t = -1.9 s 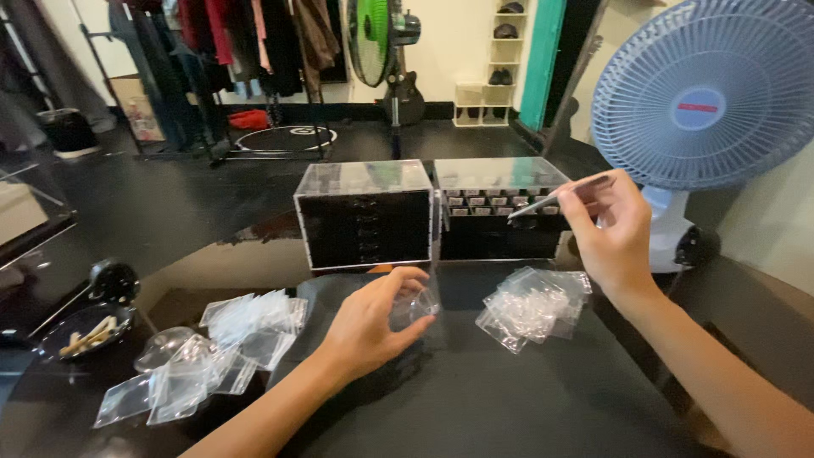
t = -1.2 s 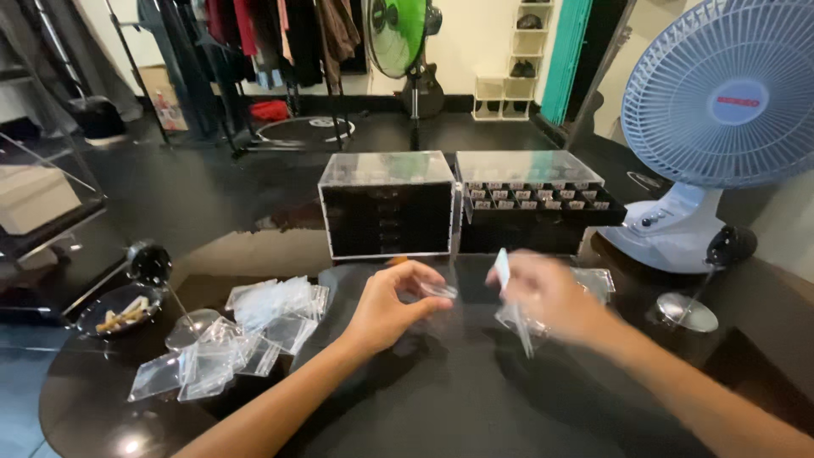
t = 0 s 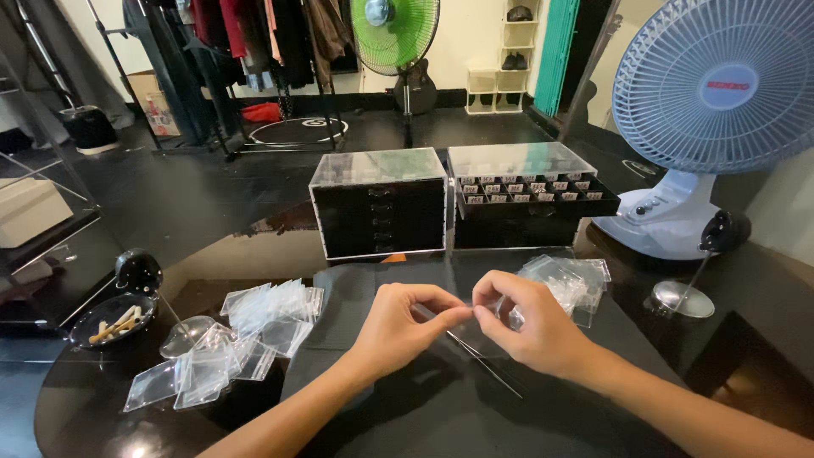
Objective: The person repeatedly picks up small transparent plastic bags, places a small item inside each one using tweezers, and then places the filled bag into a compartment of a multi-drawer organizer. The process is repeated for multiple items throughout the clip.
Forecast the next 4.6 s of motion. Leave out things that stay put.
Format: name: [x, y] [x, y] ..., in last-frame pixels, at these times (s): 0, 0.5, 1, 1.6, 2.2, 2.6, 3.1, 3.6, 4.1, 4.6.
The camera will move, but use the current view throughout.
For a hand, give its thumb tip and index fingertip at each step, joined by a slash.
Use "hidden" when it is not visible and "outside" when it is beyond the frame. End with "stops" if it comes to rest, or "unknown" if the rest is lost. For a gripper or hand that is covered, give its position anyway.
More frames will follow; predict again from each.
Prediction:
metal tweezers: [485, 364] [485, 364] [485, 364] [485, 364] [485, 364] [485, 364] [485, 364] [485, 364] [484, 364] [494, 282]
small clear plastic bag: [468, 316] [496, 306] [541, 278] hidden hidden hidden hidden hidden hidden hidden
small clear plastic bag: hidden hidden hidden [426, 314] [483, 306] [472, 315] [483, 311] [471, 300] [434, 280] [426, 265]
left hand: [468, 311]/[466, 320] [427, 284]/[428, 283] [257, 308]/[265, 293] [438, 332]/[438, 292] [483, 305]/[487, 291] [475, 304]/[491, 299] [478, 309]/[470, 305] [473, 314]/[483, 272] [455, 299]/[441, 275] [433, 260]/[421, 267]
right hand: [478, 310]/[480, 316] [500, 294]/[497, 293] [540, 269]/[537, 253] [478, 309]/[465, 315] [494, 287]/[490, 291] [487, 306]/[480, 274] [481, 303]/[482, 288] [488, 292]/[487, 283] [482, 353]/[495, 353] [502, 293]/[493, 294]

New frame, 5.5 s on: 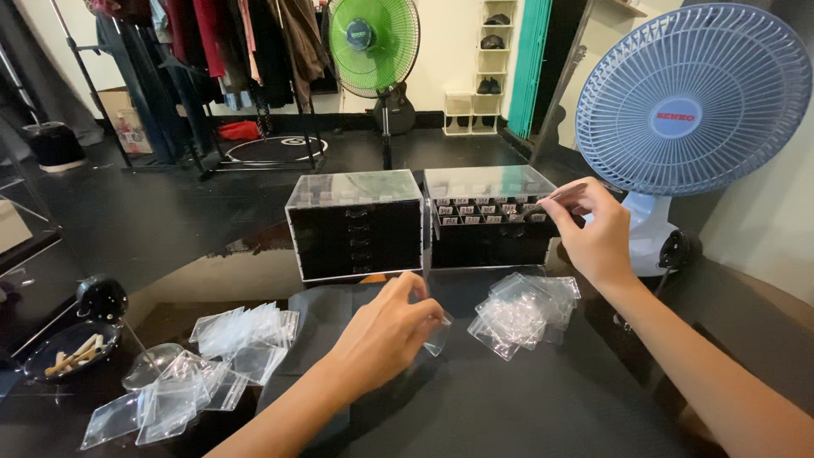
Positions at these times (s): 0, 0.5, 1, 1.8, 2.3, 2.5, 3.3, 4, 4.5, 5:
metal tweezers: [549, 204] [552, 200] [476, 278] [475, 380] stops
small clear plastic bag: [432, 331] [428, 320] [430, 324] [455, 327] [453, 329] [457, 315] [509, 296] hidden hidden hidden
small clear plastic bag: hidden hidden hidden hidden hidden hidden hidden [365, 268] [447, 328] [454, 338]
left hand: [437, 323]/[438, 322] [443, 336]/[439, 316] [449, 336]/[436, 287] [455, 318]/[452, 306] [452, 315]/[426, 312] [449, 305]/[422, 296] [214, 332]/[229, 315] [342, 272]/[363, 267] [429, 319]/[451, 301] [451, 331]/[461, 325]
right hand: [544, 201]/[551, 201] [552, 195]/[562, 199] [474, 281]/[474, 276] [465, 319]/[460, 315] [462, 316]/[465, 325] [461, 306]/[468, 315] [503, 293]/[496, 264] [473, 311]/[460, 305] [461, 322]/[453, 328] [459, 328]/[446, 303]

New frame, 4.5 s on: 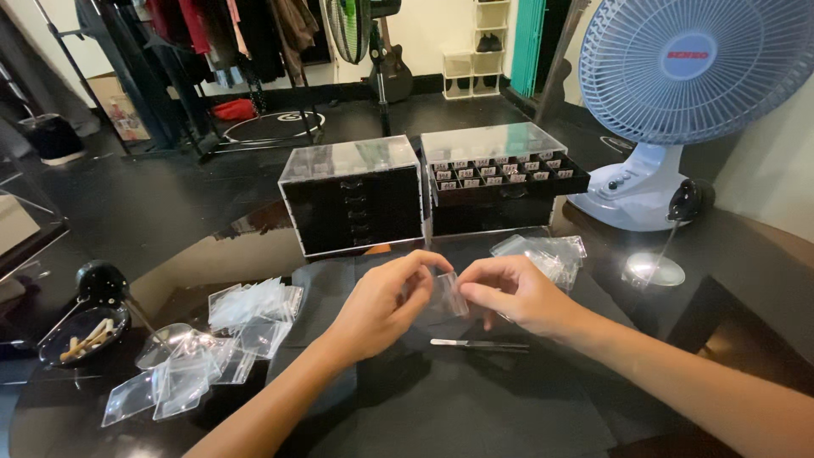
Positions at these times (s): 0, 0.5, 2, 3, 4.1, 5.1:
metal tweezers: [480, 345] [480, 345] [480, 345] [470, 343] [551, 159] [532, 168]
small clear plastic bag: [445, 296] [451, 306] [447, 305] [409, 277] [409, 282] [416, 282]
left hand: [426, 289]/[447, 269] [447, 299]/[458, 293] [454, 326]/[456, 277] [418, 294]/[415, 261] [416, 301]/[414, 268] [426, 299]/[421, 267]
right hand: [459, 290]/[451, 296] [457, 296]/[442, 271] [453, 298]/[460, 301] [466, 347]/[464, 344] [553, 145]/[562, 145] [540, 155]/[549, 155]

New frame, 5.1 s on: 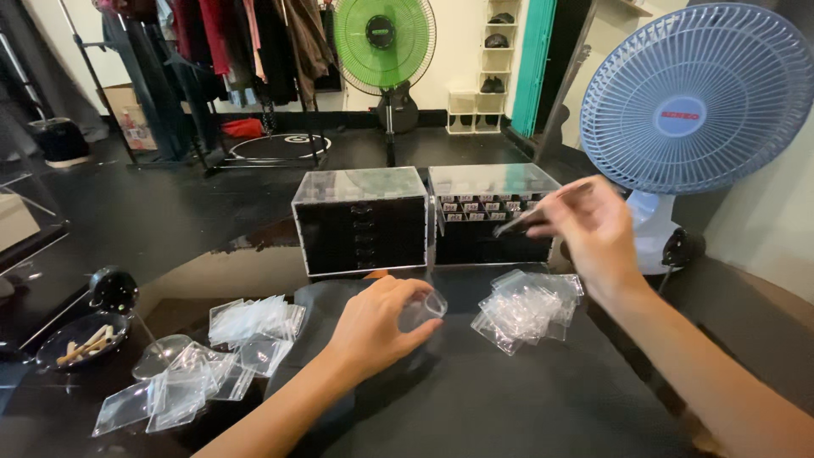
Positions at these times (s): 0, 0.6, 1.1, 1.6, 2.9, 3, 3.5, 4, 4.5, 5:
metal tweezers: [539, 209] [498, 316] [500, 389] stops
small clear plastic bag: [422, 309] [429, 308] [447, 315] [456, 322] [500, 293] [511, 288] [510, 296] hidden hidden hidden
small clear plastic bag: hidden hidden hidden hidden hidden hidden [228, 300] [426, 305] [449, 337] [459, 340]
left hand: [431, 327]/[428, 295] [441, 314]/[434, 297] [445, 313]/[443, 302] [455, 324]/[453, 318] [331, 277]/[329, 277] [275, 284]/[267, 283] [232, 312]/[226, 300] [419, 293]/[414, 286] [451, 323]/[447, 303] [447, 317]/[460, 322]
right hand: [549, 198]/[556, 198] [487, 292]/[473, 273] [462, 320]/[459, 301] [465, 320]/[465, 319] [500, 281]/[495, 276] [508, 281]/[507, 274] [498, 296]/[489, 274] [463, 319]/[454, 310] [463, 314]/[460, 311] [461, 325]/[464, 339]

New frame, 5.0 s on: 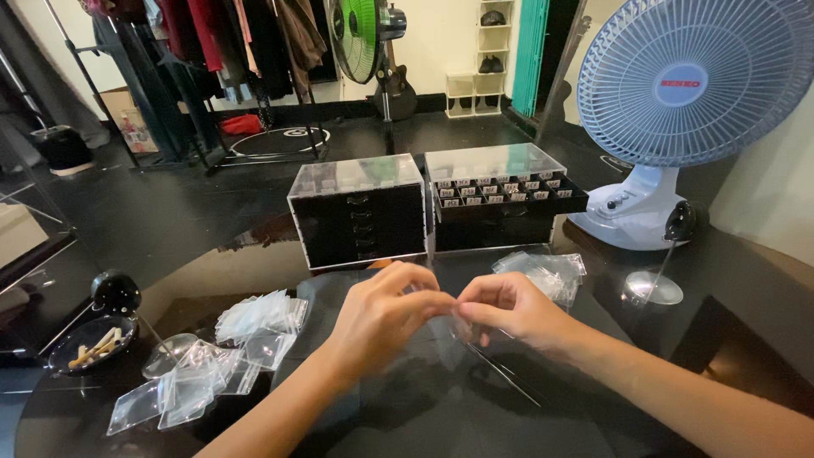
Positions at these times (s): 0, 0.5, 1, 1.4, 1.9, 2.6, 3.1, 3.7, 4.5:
metal tweezers: [501, 373] [501, 373] [501, 373] [501, 373] [490, 348] [550, 180] stops
small clear plastic bag: [454, 326] [452, 327] [444, 324] [431, 306] [415, 296] [413, 296] [415, 302] stops
left hand: [441, 304]/[454, 307] [422, 305]/[453, 316] [465, 344]/[459, 296] [440, 321]/[442, 286] [425, 310]/[427, 279] [423, 314]/[422, 280] [424, 318]/[425, 285] stops
right hand: [456, 311]/[459, 325] [464, 307]/[471, 318] [456, 316]/[453, 324] [470, 314]/[474, 318] [473, 334]/[479, 345] [549, 175]/[558, 173] [535, 181]/[546, 180] [535, 183]/[543, 180] [539, 177]/[547, 178]

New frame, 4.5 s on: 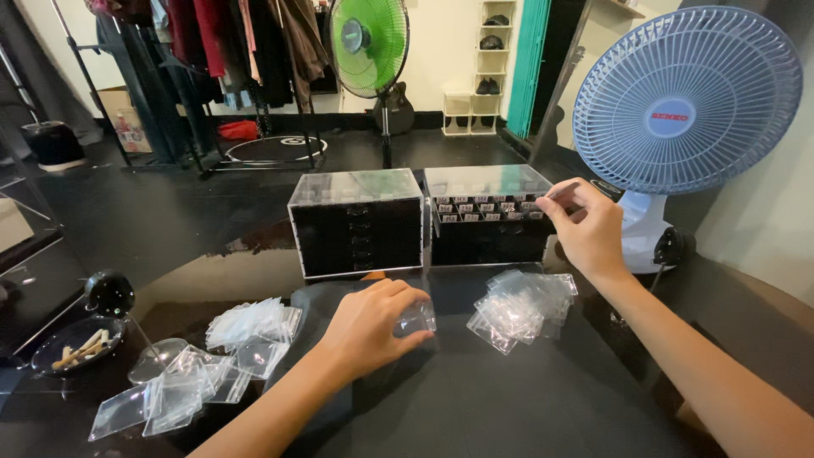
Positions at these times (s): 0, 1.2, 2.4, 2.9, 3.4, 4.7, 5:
metal tweezers: [549, 198] [478, 295] [482, 373] stops
small clear plastic bag: [415, 318] [424, 307] [453, 324] [456, 325] [473, 308] hidden hidden
small clear plastic bag: hidden hidden hidden hidden hidden [328, 260] [450, 337]
left hand: [422, 337]/[423, 302] [424, 294]/[421, 295] [451, 316]/[447, 323] [457, 321]/[450, 327] [415, 289]/[413, 286] [317, 255]/[338, 252] [444, 330]/[448, 300]
right hand: [538, 197]/[546, 199] [469, 315]/[477, 318] [460, 315]/[459, 321] [465, 316]/[459, 323] [474, 295]/[469, 295] [470, 307]/[461, 299] [453, 336]/[440, 318]

